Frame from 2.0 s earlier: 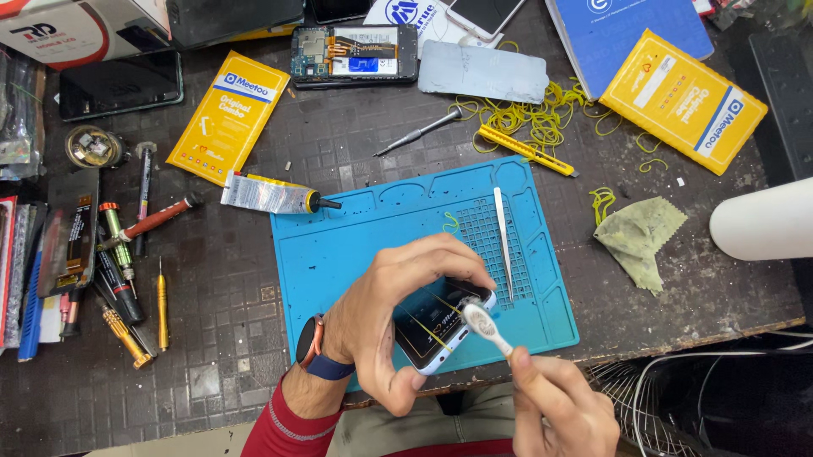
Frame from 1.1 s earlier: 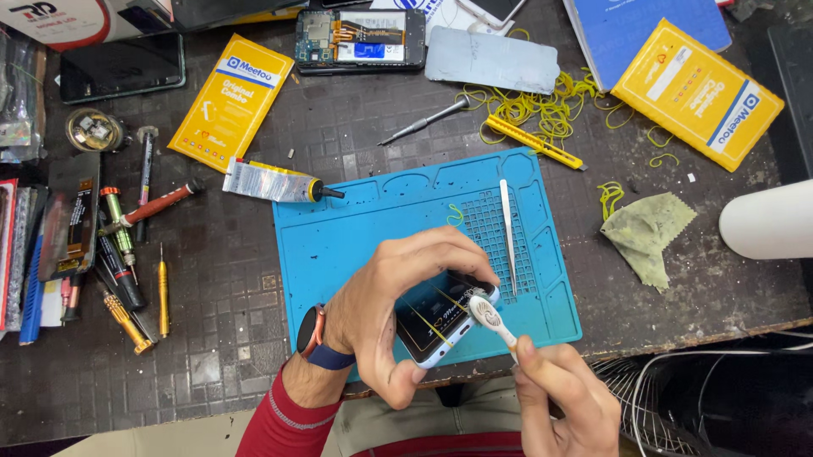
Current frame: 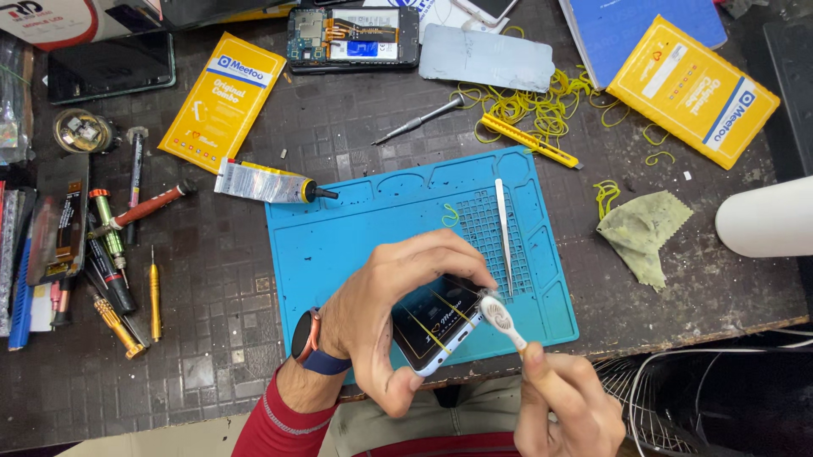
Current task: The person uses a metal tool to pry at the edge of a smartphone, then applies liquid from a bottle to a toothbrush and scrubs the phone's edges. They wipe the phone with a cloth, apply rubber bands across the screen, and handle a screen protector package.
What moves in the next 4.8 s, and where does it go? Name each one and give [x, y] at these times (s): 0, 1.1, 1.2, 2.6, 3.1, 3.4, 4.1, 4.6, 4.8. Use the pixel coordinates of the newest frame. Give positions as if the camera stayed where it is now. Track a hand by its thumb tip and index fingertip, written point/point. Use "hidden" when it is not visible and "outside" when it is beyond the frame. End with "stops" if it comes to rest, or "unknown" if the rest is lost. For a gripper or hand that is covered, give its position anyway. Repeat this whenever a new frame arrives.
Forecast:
orange and white toothbrush: [525, 349] [520, 354] [510, 363] [515, 353] [513, 361] [520, 359] [519, 352] [514, 354] [551, 377]
right hand: [524, 360]/[534, 345] [519, 364]/[531, 355] [509, 365]/[523, 356] [510, 358]/[526, 347] [507, 360]/[522, 353] [516, 357]/[529, 350] [515, 356]/[528, 351] [513, 364]/[527, 353] [540, 371]/[566, 357]

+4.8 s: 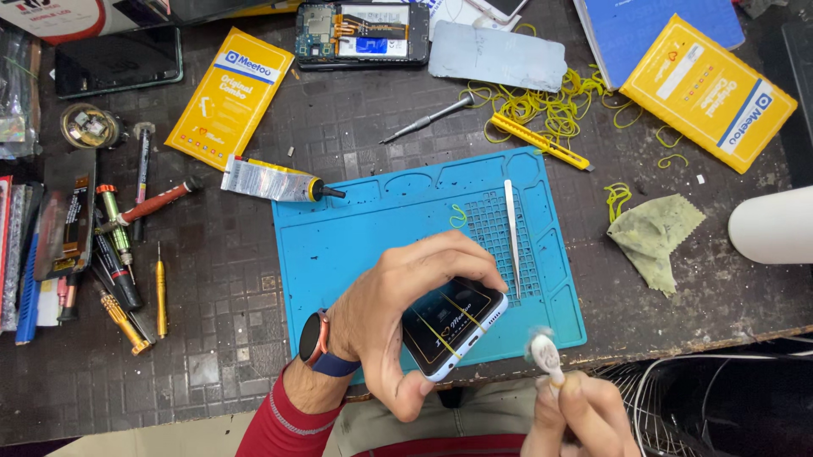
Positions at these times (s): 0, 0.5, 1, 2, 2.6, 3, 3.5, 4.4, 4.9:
light blue smartphone: [447, 325] [454, 322] [461, 303] [463, 306] [481, 287] [431, 262] [431, 270] [454, 295] [454, 293]
orange and white toothbrush: [560, 382] [580, 322] [593, 224] stops
clear printed Meetoo screen film: [445, 321] [451, 320] [464, 305] [466, 308] [483, 290] [431, 262] [431, 270] [454, 295] [454, 293]
yellow rubber band: [437, 335] [443, 333] [474, 324] [476, 326] [489, 304] [421, 275] [416, 275] [441, 295] [441, 294]
left hand: [432, 391]/[482, 288] [436, 388]/[485, 289] [471, 356]/[502, 269] [472, 354]/[500, 271] [481, 337]/[497, 260] [409, 232]/[456, 199] [371, 201]/[466, 213] [463, 249]/[497, 261] [462, 249]/[496, 264]
right hand: [546, 375]/[574, 361] [566, 333]/[594, 307] [539, 308]/[552, 270] [521, 303]/[529, 284] [524, 284]/[518, 251] [486, 315]/[489, 269] [500, 306]/[492, 285] [492, 198]/[486, 225] [494, 198]/[486, 223]

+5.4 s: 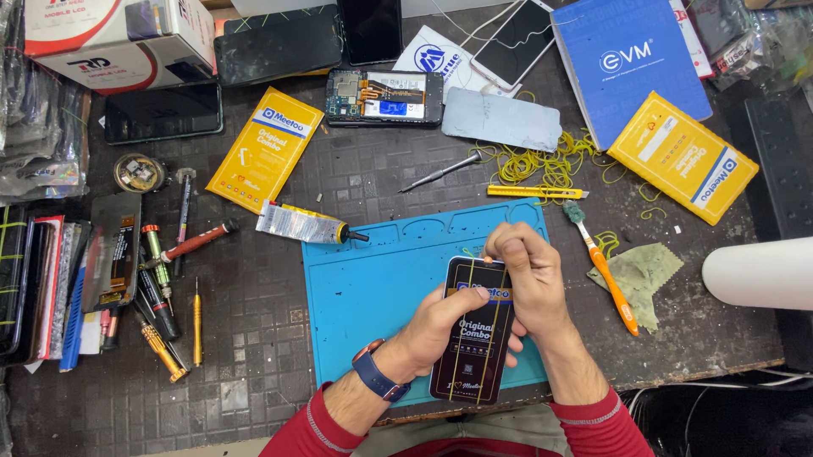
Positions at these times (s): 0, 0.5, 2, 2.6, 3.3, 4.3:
light blue smartphone: [473, 331] [473, 328] [417, 265] [428, 266] [414, 270] [418, 271]
clear printed Meetoo screen film: [473, 331] [473, 328] [417, 265] [428, 266] [414, 270] [418, 271]
yellow rubber band: [461, 331] [461, 328] [414, 276] [426, 277] [419, 290] [446, 326]
left hand: [484, 289]/[512, 302] [481, 284]/[511, 305] [385, 229]/[422, 213] [398, 230]/[434, 218] [373, 249]/[406, 229] [375, 245]/[422, 234]
right hand: [508, 242]/[501, 263] [507, 236]/[508, 267] [487, 283]/[483, 288] [472, 315]/[492, 296] [455, 326]/[472, 321] [453, 328]/[468, 331]

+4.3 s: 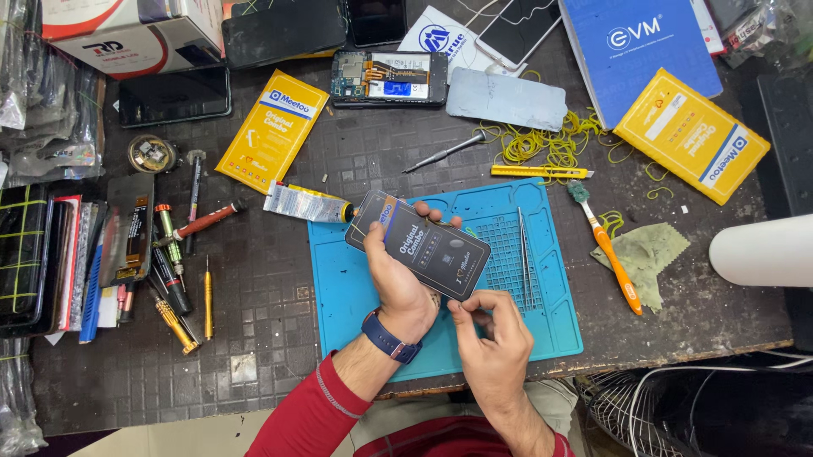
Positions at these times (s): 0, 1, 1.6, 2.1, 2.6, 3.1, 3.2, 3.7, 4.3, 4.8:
light blue smartphone: [419, 246] [458, 277] [452, 271] [450, 272] [457, 279] [452, 271] [453, 274] [457, 285] [443, 261] [432, 259]
clear printed Meetoo screen film: [419, 246] [457, 278] [447, 273] [440, 273] [448, 278] [445, 276] [448, 278] [450, 295] [453, 307] [540, 391]
yellow rubber band: [447, 301] [487, 270] [549, 230] hidden hidden hidden hidden hidden [559, 230] [559, 230]
left hand: [376, 221]/[423, 210] [453, 242]/[498, 248] [445, 229]/[480, 231] [450, 239]/[485, 232] [461, 256]/[496, 246] [441, 253]/[485, 233] [441, 256]/[479, 232] [454, 269]/[489, 247] [406, 218]/[482, 221] [423, 242]/[466, 213]
right hand: [453, 303]/[468, 306] [490, 274]/[496, 263] [543, 227]/[549, 222] [500, 206]/[496, 187] [475, 218]/[479, 205] [482, 263]/[484, 253] [484, 258]/[486, 238] [477, 242]/[481, 233] [482, 346]/[487, 341] [624, 427]/[655, 429]

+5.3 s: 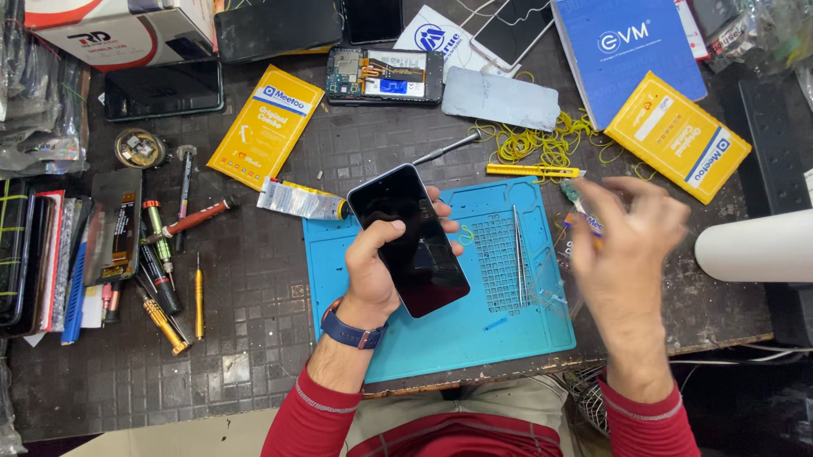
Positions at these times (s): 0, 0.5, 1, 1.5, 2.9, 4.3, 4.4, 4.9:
light blue smartphone: [409, 241] [403, 236] [448, 266] [431, 251] [456, 271] [451, 269] [439, 259] [443, 280]
clear printed Meetoo screen film: [565, 264] [580, 257] stops
yellow rubber band: [466, 235] [471, 226] [487, 216] hidden [492, 212] [462, 220] [456, 248] [440, 283]
left hand: [397, 225]/[433, 191] [387, 218]/[426, 185] [399, 197]/[484, 216] [372, 190]/[462, 196] [408, 203]/[493, 220] [401, 201]/[481, 221] [377, 205]/[458, 206] [354, 255]/[436, 220]
right hand: [572, 216]/[575, 182] [473, 233]/[478, 225] [489, 218]/[484, 225] [605, 189]/[617, 175] [498, 222]/[494, 214] [504, 283]/[493, 254] [500, 320]/[502, 320] [510, 334]/[492, 323]

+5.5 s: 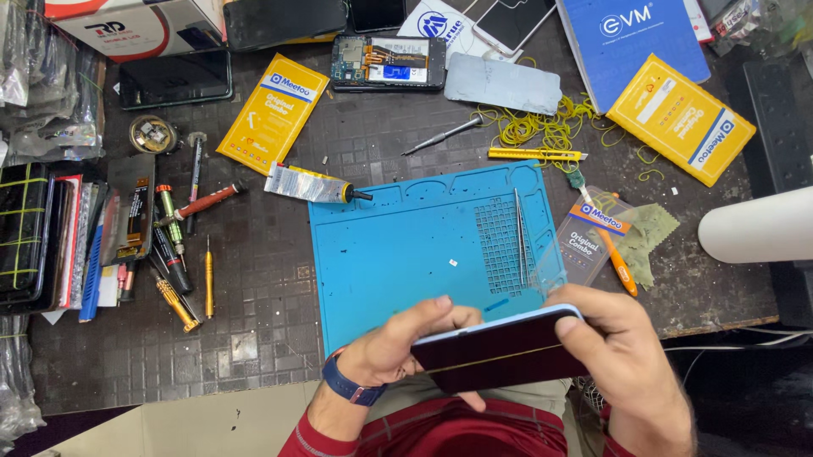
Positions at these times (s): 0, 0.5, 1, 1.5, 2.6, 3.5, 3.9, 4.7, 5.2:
light blue smartphone: [502, 352] [525, 371] [491, 338] [517, 359] [500, 333] [474, 289] [472, 294] [500, 347] [496, 343]
yellow rubber band: [498, 358] [547, 374] [605, 393] [558, 330] [501, 335] [484, 288] [482, 291] [514, 350] [512, 346]
left hand: [450, 294]/[485, 337] [535, 411]/[528, 366] [479, 361]/[520, 330] [528, 385]/[522, 346] [455, 275]/[520, 265] [401, 229]/[482, 206] [398, 235]/[475, 218] [463, 252]/[545, 288] [458, 250]/[539, 288]
right hand: [571, 322]/[554, 323] [539, 387]/[532, 371] outside [693, 337]/[613, 275] [554, 330]/[540, 312] [516, 365]/[543, 346] [518, 370]/[541, 355] [563, 241]/[521, 263] [551, 231]/[528, 268]

